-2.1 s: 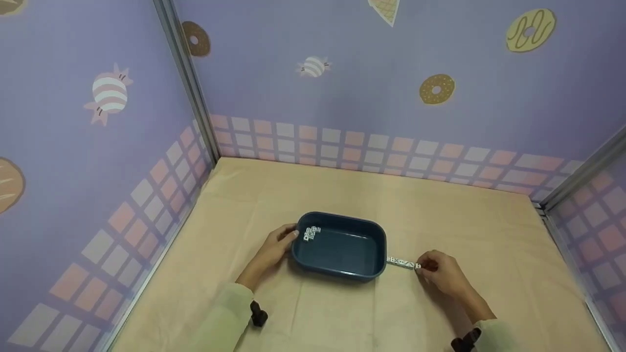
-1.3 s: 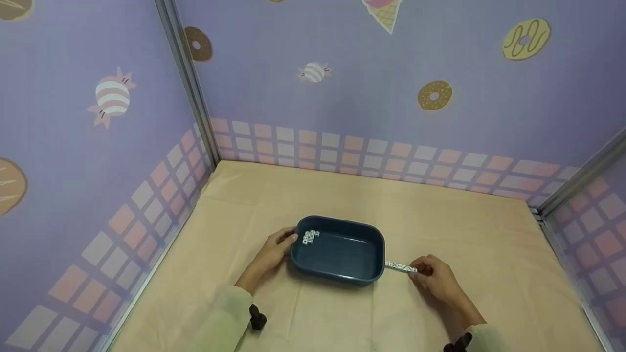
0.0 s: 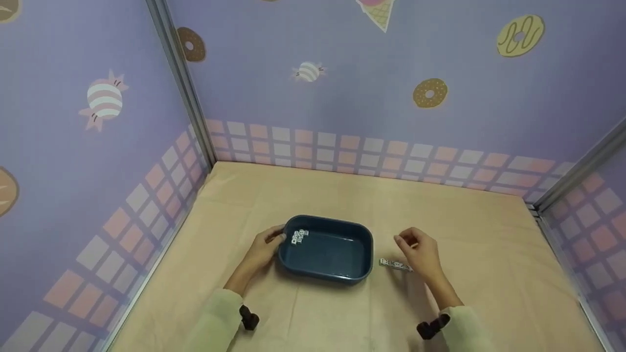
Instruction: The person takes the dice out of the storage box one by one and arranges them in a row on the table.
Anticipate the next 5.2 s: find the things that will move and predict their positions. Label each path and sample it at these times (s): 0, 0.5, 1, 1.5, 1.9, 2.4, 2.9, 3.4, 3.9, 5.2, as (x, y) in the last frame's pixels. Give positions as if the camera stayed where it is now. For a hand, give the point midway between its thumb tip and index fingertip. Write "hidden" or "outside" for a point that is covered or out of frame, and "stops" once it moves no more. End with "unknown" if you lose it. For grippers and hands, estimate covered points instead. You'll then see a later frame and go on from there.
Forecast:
small white die: (306, 233) (306, 233) (307, 234) (308, 236) (307, 234) (385, 237) (418, 264) stops
right hand: (391, 234) (322, 220) (302, 223) (301, 233) (304, 229) (379, 233) (414, 260) (412, 266) (409, 265) (407, 264)

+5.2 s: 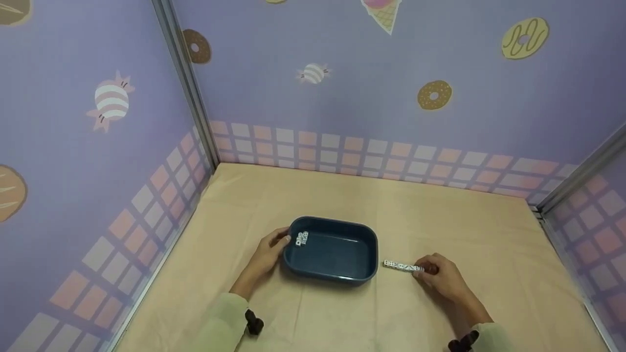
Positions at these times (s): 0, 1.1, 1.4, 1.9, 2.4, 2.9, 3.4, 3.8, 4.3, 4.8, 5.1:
small white die: hidden (305, 239) (305, 239) (305, 240) (310, 243) (314, 243) (378, 243) (417, 256) (428, 267) (425, 270) (425, 271)
right hand: (411, 265) (313, 229) (304, 225) (299, 233) (302, 240) (309, 239) (373, 240) (410, 252) (423, 263) (421, 267) (418, 267)

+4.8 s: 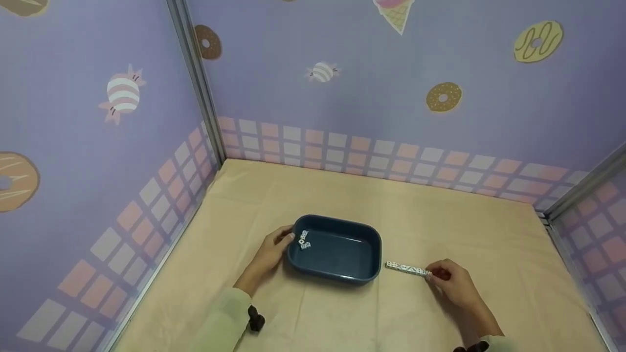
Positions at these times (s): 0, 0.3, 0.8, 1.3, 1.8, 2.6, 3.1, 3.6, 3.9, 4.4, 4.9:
small white die: (308, 244) (308, 244) (308, 244) (308, 244) (308, 244) (308, 244) (307, 244) (308, 245) (309, 244) (353, 235) (432, 255)
right hand: (424, 269) (421, 269) (420, 269) (405, 246) (334, 224) (305, 222) (301, 236) (300, 241) (302, 241) (348, 232) (425, 250)

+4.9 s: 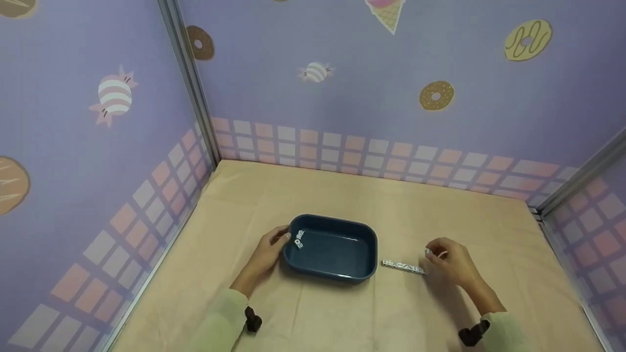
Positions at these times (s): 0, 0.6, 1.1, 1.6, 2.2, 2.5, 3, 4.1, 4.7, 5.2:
small white die: (427, 252) (430, 271) stops
small white die: (299, 246) (299, 246) (299, 246) (299, 246) (299, 246) (299, 246) (299, 246) (299, 249) (353, 241) (432, 259)
right hand: (421, 247) (425, 268) (424, 270) (422, 257) (363, 242) (359, 242) (327, 232) (295, 244) (350, 239) (426, 257)

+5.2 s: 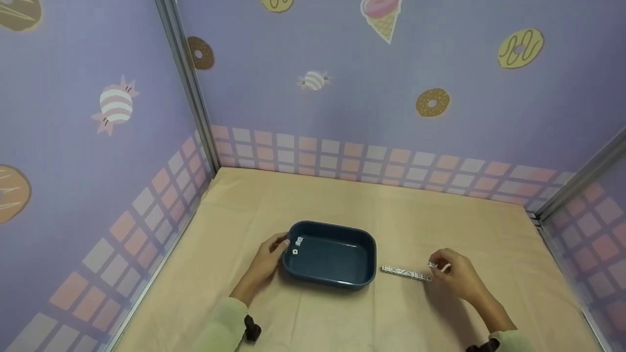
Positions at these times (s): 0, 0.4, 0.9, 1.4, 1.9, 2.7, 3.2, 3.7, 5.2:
small white die: (431, 265) (435, 280) stops
small white die: (294, 251) (294, 251) (294, 251) (294, 251) (294, 251) (294, 251) (295, 254) (295, 256) (445, 274)
right hand: (425, 262) (430, 277) (427, 276) (425, 275) (411, 256) (308, 232) (291, 243) (290, 251) (438, 270)

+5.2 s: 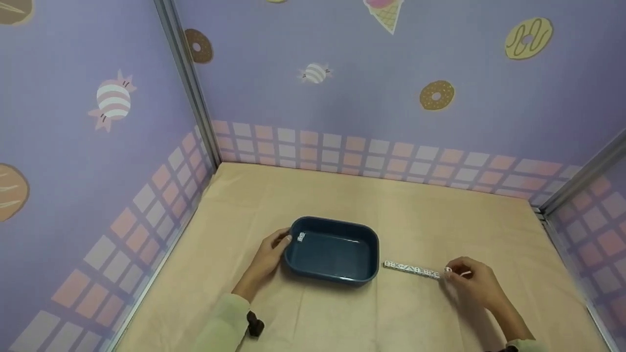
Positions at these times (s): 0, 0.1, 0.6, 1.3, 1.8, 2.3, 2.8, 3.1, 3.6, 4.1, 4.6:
small white die: (301, 235) (301, 235) (301, 235) (301, 235) (301, 235) (301, 235) (301, 235) (301, 235) (303, 241) (305, 244) (338, 239)
right hand: (441, 266) (442, 269) (437, 272) (433, 272) (406, 241) (330, 219) (309, 225) (304, 225) (298, 237) (302, 240) (336, 237)

